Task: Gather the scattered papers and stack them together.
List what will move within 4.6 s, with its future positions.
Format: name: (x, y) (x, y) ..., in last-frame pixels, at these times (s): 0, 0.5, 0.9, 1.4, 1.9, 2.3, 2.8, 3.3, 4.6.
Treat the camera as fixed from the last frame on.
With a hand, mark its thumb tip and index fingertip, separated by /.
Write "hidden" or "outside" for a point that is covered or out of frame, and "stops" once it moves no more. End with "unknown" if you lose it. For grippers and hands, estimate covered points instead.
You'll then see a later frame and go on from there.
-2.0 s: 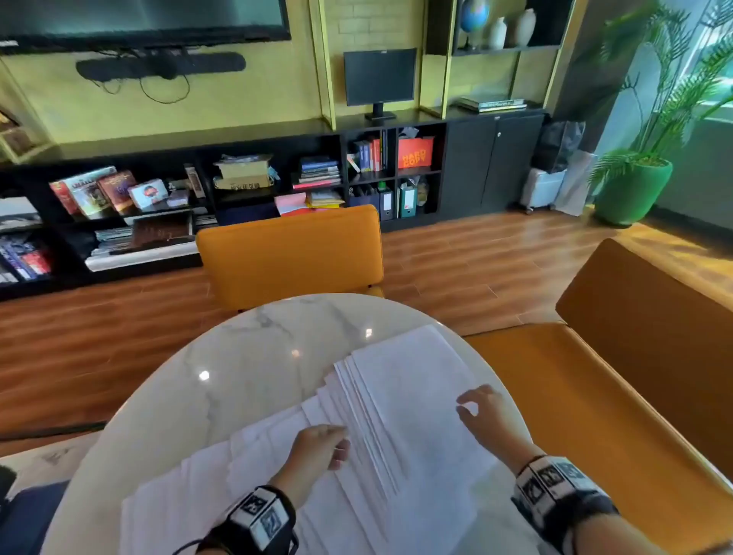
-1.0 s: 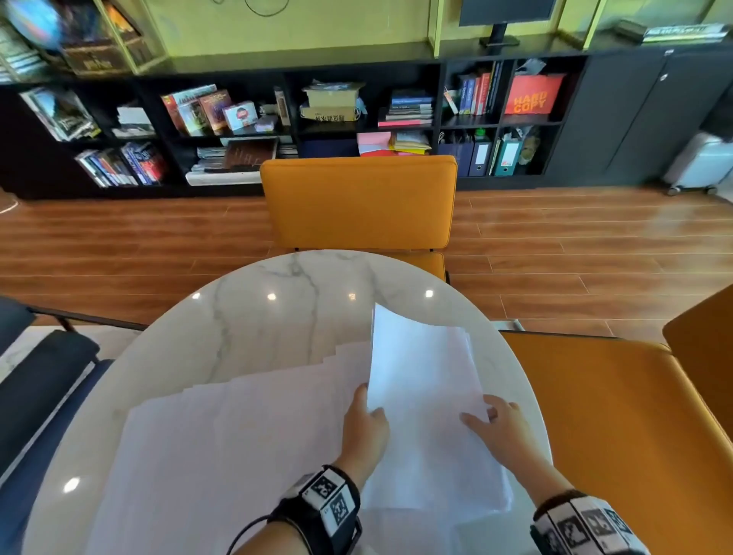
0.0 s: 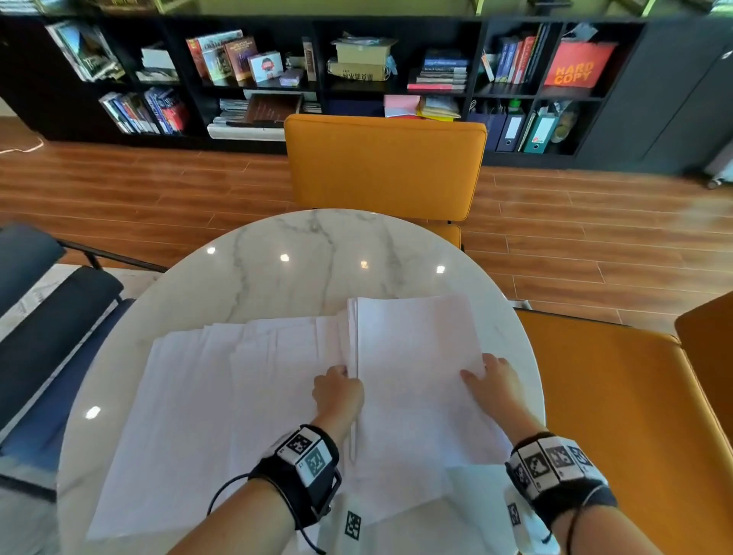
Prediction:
stack of white paper sheets: (418, 383) (405, 387) (409, 377) (393, 406) (373, 413) (346, 425) (351, 404) (346, 421) (329, 409)
left hand: (347, 387)/(351, 374) (348, 387)/(345, 360) (346, 389)/(348, 355) (300, 416)/(293, 398) (283, 418)/(283, 402) (292, 414)/(294, 382) (291, 401)/(296, 376) (241, 409)/(232, 392) (279, 381)/(283, 363)
right hand: (464, 371)/(478, 363) (446, 388)/(457, 358) (448, 380)/(466, 363) (442, 398)/(452, 384) (423, 408)/(442, 384) (389, 422)/(408, 394) (403, 401)/(408, 395) (395, 404)/(412, 391) (371, 399)/(383, 390)

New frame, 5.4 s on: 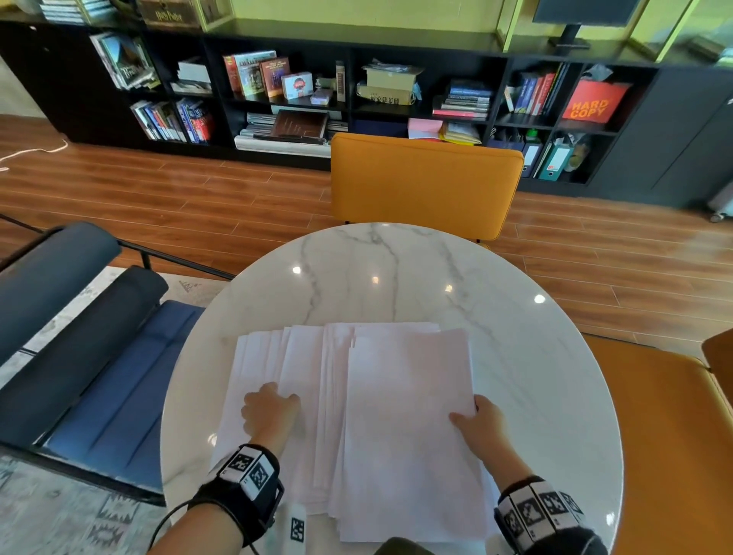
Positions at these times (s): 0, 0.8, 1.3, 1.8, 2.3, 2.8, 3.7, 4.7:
stack of white paper sheets: (409, 426) (383, 423) (385, 414) (367, 436) (364, 431) (337, 424) (338, 439) (321, 433)
left hand: (290, 400)/(273, 386) (333, 382)/(320, 371) (338, 388)/(341, 361) (295, 399)/(281, 379) (285, 395)/(288, 392) (295, 387)/(294, 378) (285, 401)/(292, 395) (273, 408)/(280, 387)
right hand: (451, 415)/(458, 407) (430, 418)/(430, 404) (424, 412)/(431, 402) (414, 432)/(421, 419) (425, 434)/(423, 412) (387, 427)/(385, 415) (388, 418)/(394, 407) (369, 424)/(393, 396)

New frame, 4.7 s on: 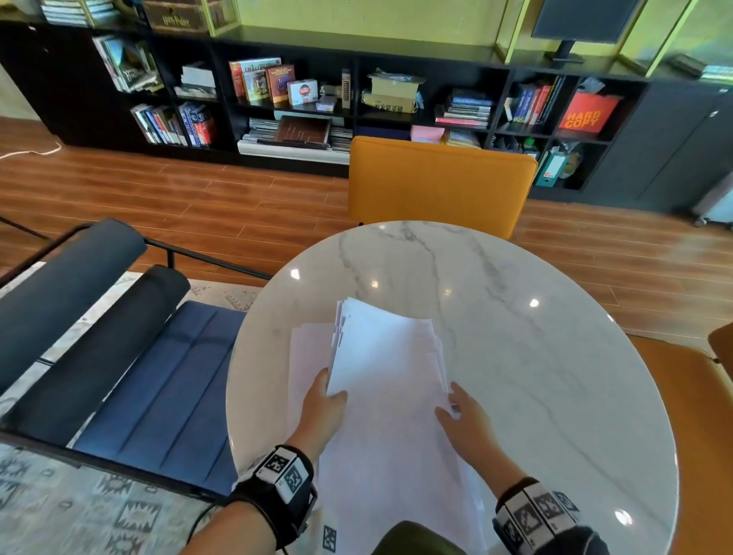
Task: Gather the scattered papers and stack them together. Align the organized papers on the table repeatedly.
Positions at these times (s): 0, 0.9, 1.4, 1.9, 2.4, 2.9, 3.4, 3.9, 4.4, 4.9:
stack of white paper sheets: (389, 418) (352, 428) (357, 431) (450, 353) (536, 325) (542, 328) (540, 332) (537, 328) (547, 327) (549, 333)
left hand: (344, 394)/(346, 375) (304, 404)/(275, 394) (303, 408)/(305, 392) (391, 325)/(373, 308) (474, 284)/(455, 269) (491, 289)/(463, 270) (490, 292)/(481, 281) (486, 294)/(461, 275) (484, 281)/(458, 262) (488, 290)/(473, 271)
right hand: (436, 408)/(453, 382) (396, 410)/(402, 410) (398, 409)/(402, 407) (496, 348)/(500, 330) (587, 299)/(592, 286) (590, 311)/(589, 301) (584, 317)/(579, 309) (580, 315)/(581, 308) (598, 302)/(605, 291) (594, 319)/(601, 303)

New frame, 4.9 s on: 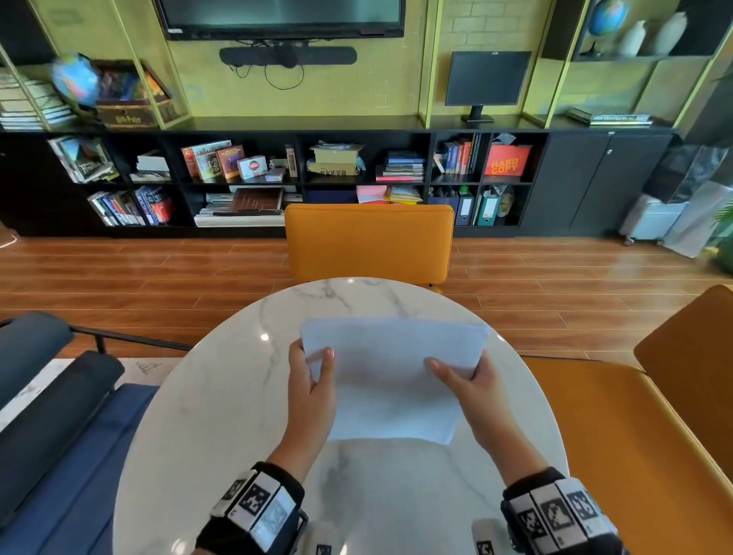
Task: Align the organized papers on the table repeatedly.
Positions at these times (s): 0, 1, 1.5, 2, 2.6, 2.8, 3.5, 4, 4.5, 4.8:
stack of white paper sheets: (392, 381) (378, 364) (382, 389) (370, 401) (373, 404) (367, 397) (381, 382) (370, 378) (380, 389) (363, 390)
left hand: (330, 349)/(321, 332) (362, 319)/(369, 311) (293, 351)/(280, 327) (301, 388)/(287, 370) (300, 393)/(299, 382) (307, 367)/(303, 349) (337, 335)/(312, 316) (308, 361)/(295, 348) (320, 384)/(328, 380) (316, 351)/(318, 339)
right hand: (430, 363)/(441, 346) (401, 322)/(406, 304) (439, 348)/(437, 336) (419, 393)/(426, 387) (424, 400)/(430, 391) (427, 384)/(471, 354) (412, 341)/(409, 339) (412, 361)/(411, 350) (414, 396)/(415, 384) (422, 376)/(458, 343)

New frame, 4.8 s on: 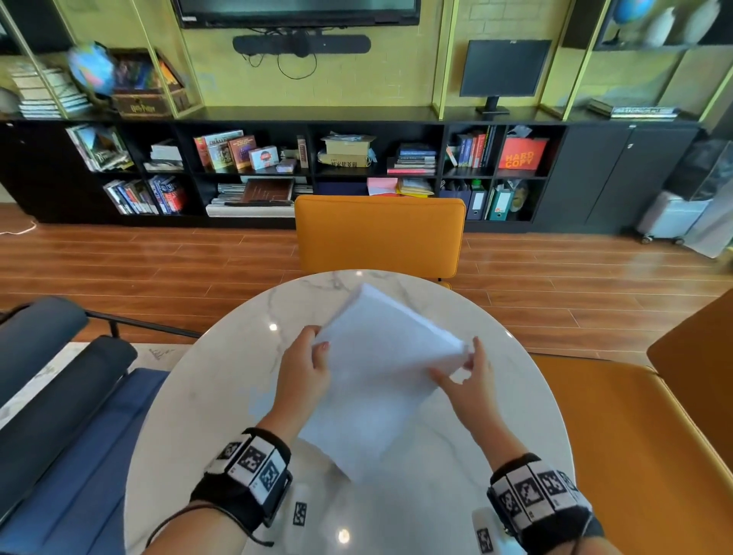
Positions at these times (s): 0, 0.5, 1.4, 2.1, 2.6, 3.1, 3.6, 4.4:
stack of white paper sheets: (369, 381) (366, 386) (378, 381) (379, 394) (372, 363) (378, 362) (381, 374) (378, 383)
left hand: (323, 341)/(325, 329) (351, 346)/(341, 338) (301, 370)/(292, 356) (300, 383)/(296, 374) (357, 314)/(362, 316) (317, 318)/(295, 309) (323, 354)/(326, 348) (325, 411)/(324, 399)
right hand: (428, 370)/(466, 337) (415, 350)/(414, 342) (438, 368)/(436, 361) (431, 394)/(437, 384) (403, 350)/(402, 332) (416, 348)/(414, 341) (411, 374)/(418, 368) (408, 422)/(415, 411)

